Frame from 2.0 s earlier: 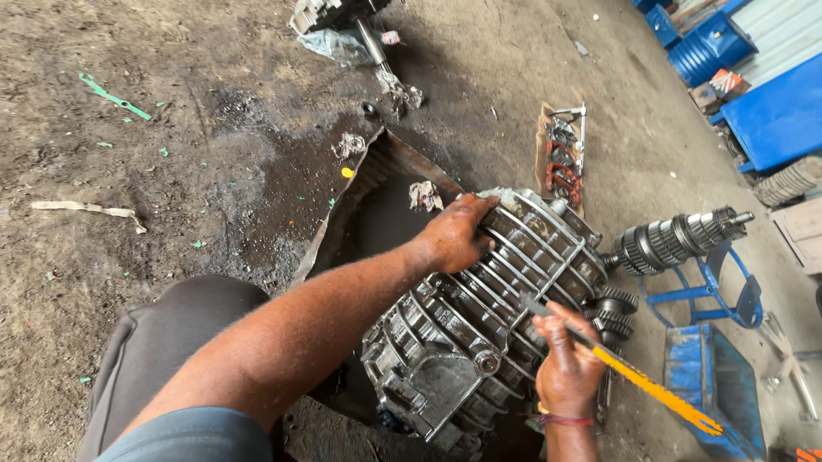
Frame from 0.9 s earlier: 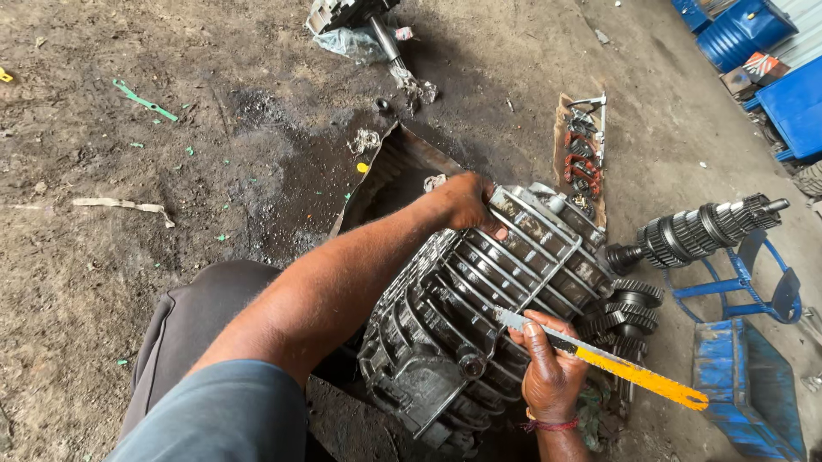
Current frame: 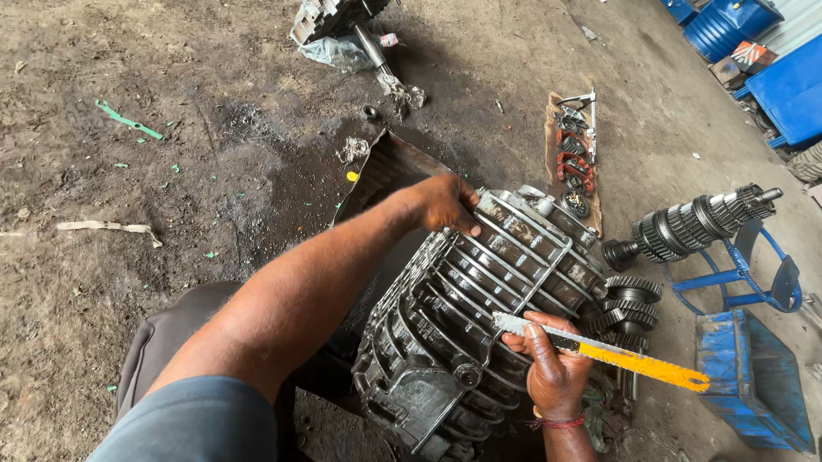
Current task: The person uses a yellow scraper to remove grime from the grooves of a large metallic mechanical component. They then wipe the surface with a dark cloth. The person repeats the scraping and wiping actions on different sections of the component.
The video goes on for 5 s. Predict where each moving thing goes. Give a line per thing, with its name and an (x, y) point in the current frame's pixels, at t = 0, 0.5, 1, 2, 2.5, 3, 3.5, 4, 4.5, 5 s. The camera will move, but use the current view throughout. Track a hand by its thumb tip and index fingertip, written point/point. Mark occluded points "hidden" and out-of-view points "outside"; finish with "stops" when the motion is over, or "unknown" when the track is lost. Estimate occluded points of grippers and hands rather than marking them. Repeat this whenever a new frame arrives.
yellow hacksaw-blade scraper: (601, 352) (600, 348) (601, 349) (598, 344) (594, 348) (594, 346) (593, 345) (595, 341) (581, 346) (580, 347)
left hand: (483, 234)/(475, 226) (484, 231)/(479, 225) (502, 242)/(477, 219) (506, 248)/(470, 205) (511, 255)/(473, 204) (510, 248)/(476, 203) (496, 241)/(476, 208) (463, 210)/(472, 202) (477, 287)/(491, 246) (486, 316)/(524, 270)
right hand: (534, 328)/(530, 316) (535, 326)/(531, 314) (534, 323)/(531, 313) (530, 320)/(527, 310) (528, 320)/(524, 310) (529, 318)/(525, 310) (529, 319)/(525, 309) (534, 317)/(528, 307) (520, 320)/(516, 310) (518, 319)/(513, 309)

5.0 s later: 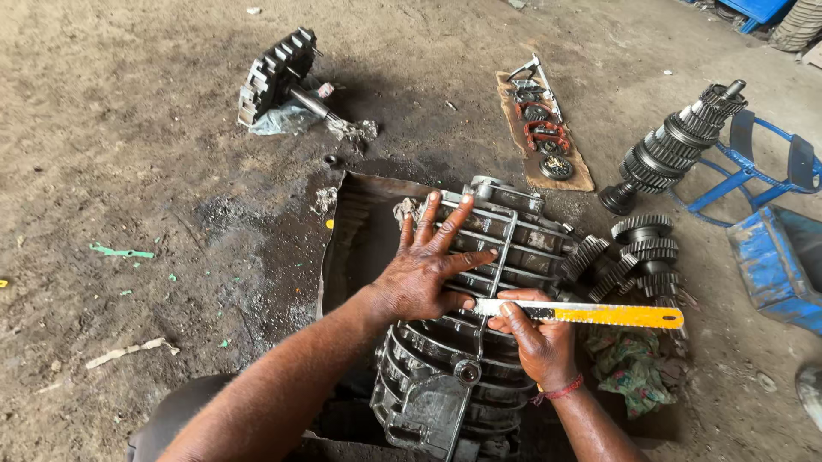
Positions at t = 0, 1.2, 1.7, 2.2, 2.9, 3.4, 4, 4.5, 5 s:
yellow hacksaw-blade scraper: (578, 313) (560, 334) (557, 327) (566, 329) (562, 328) (568, 321) (572, 315) (574, 323) (572, 321)
left hand: (469, 315)/(490, 258) (475, 250)/(451, 202) (437, 234)/(448, 204) (491, 247)/(453, 193) (477, 249)/(455, 195) (476, 244)/(450, 194) (426, 218)/(415, 204) (445, 223)/(440, 200) (441, 227)/(428, 205)
right hand: (507, 306)/(502, 297) (489, 326)/(481, 317) (490, 326)/(482, 317) (492, 322)/(486, 313) (493, 324)/(485, 315) (497, 319)/(491, 310) (503, 311)/(497, 304) (502, 317)/(496, 310) (503, 319)/(497, 311)

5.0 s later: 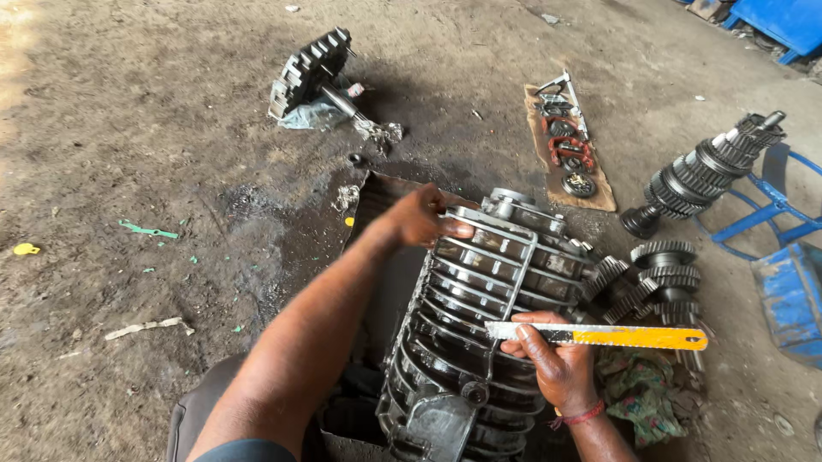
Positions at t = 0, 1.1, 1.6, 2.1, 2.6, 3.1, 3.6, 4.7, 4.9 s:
yellow hacksaw-blade scraper: (597, 335) (604, 322) (606, 322) (603, 326) (604, 320) (611, 322) (613, 323) (619, 318) (617, 317)
ribbed metal gearbox housing: (485, 334) (489, 323) (491, 325) (490, 324) (490, 324) (493, 320) (491, 320) (488, 311) (487, 310)
left hand: (466, 231)/(452, 208) (441, 284)/(428, 253) (453, 304)/(452, 259) (474, 323)/(497, 278) (432, 297)/(444, 254) (428, 289)/(421, 272) (436, 314)/(453, 280) (422, 292)/(420, 287) (429, 285)/(420, 284)
right hand: (525, 328)/(518, 319) (534, 313)/(526, 304) (534, 311)/(528, 303) (530, 313)/(522, 304) (535, 310)/(527, 301) (539, 308)/(531, 297) (540, 307)/(534, 297) (544, 300)/(542, 289) (545, 300)/(542, 289)

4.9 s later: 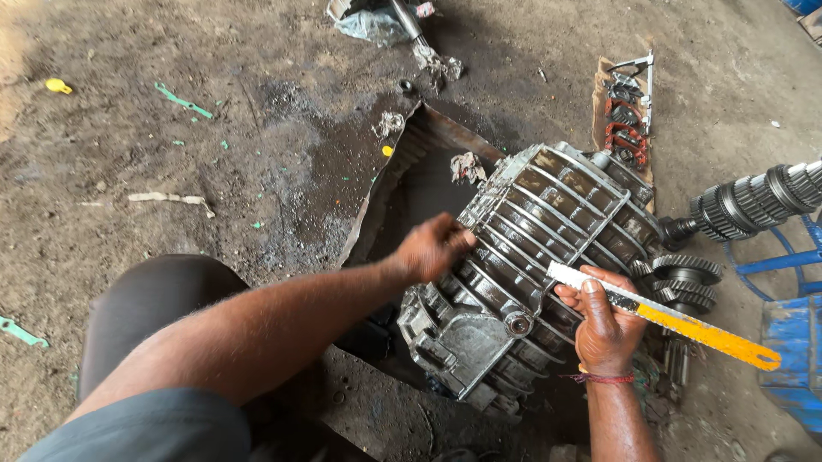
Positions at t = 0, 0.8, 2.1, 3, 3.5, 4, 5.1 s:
yellow hacksaw-blade scraper: (663, 316) (574, 328) (583, 325) (580, 300) (591, 304) (612, 301) (605, 326)
ribbed metal gearbox housing: (527, 276) (518, 275) (518, 270) (519, 268) (520, 270) (521, 270) (525, 257)
left hand: (479, 235)/(461, 234) (505, 311)/(449, 237) (491, 307)/(444, 237) (491, 307)/(446, 238) (494, 310)/(447, 241) (491, 307)/(446, 239) (495, 296)/(451, 234)
right hand: (593, 281)/(590, 270) (529, 311)/(522, 295) (519, 296)/(502, 289) (515, 283)/(503, 281) (521, 288)/(515, 290) (533, 304)/(526, 296) (525, 290)/(522, 280)

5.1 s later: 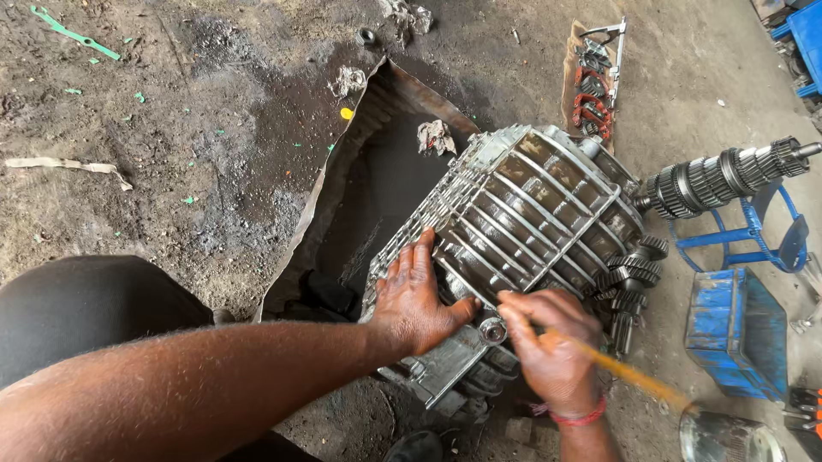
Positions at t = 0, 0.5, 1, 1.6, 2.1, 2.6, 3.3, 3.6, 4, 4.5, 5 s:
yellow hacksaw-blade scraper: (593, 355) (572, 353) (545, 380) (585, 374) (638, 347) (588, 377) (585, 308) (509, 280) (523, 260) (469, 283) (567, 256)
ribbed metal gearbox housing: (506, 266) (503, 266) (504, 273) (500, 273) (503, 274) (504, 275) (500, 281) (495, 277) (490, 281) stops
right hand: (508, 307)/(506, 296) (491, 301)/(489, 284) (477, 308)/(473, 289) (508, 320)/(509, 305) (538, 294)/(538, 280) (521, 300)/(519, 290) (497, 266)/(496, 253) (464, 257)/(460, 245) (466, 246)/(457, 235) (453, 245)/(446, 230) (486, 236)/(484, 221)

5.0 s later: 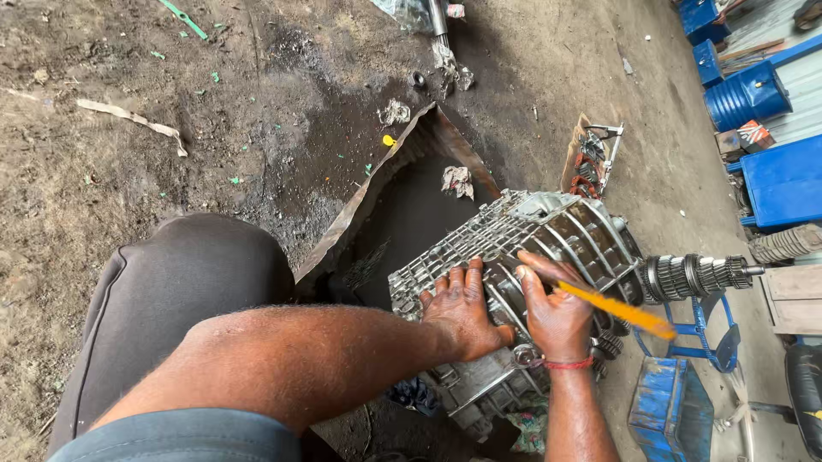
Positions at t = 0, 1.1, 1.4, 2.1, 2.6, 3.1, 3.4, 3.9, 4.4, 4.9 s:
yellow hacksaw-blade scraper: (595, 298) (582, 307) (573, 283) (544, 292) (561, 303) (568, 289) (564, 304) (573, 300) (576, 296) (567, 295)
right hand: (524, 268)/(525, 255) (517, 276)/(515, 265) (508, 278)/(509, 268) (509, 271)/(506, 265) (519, 272)/(518, 260) (512, 275)/(511, 265) (511, 276)/(509, 265) (509, 270)/(509, 258) (513, 272)/(516, 260) (510, 282)/(509, 270)

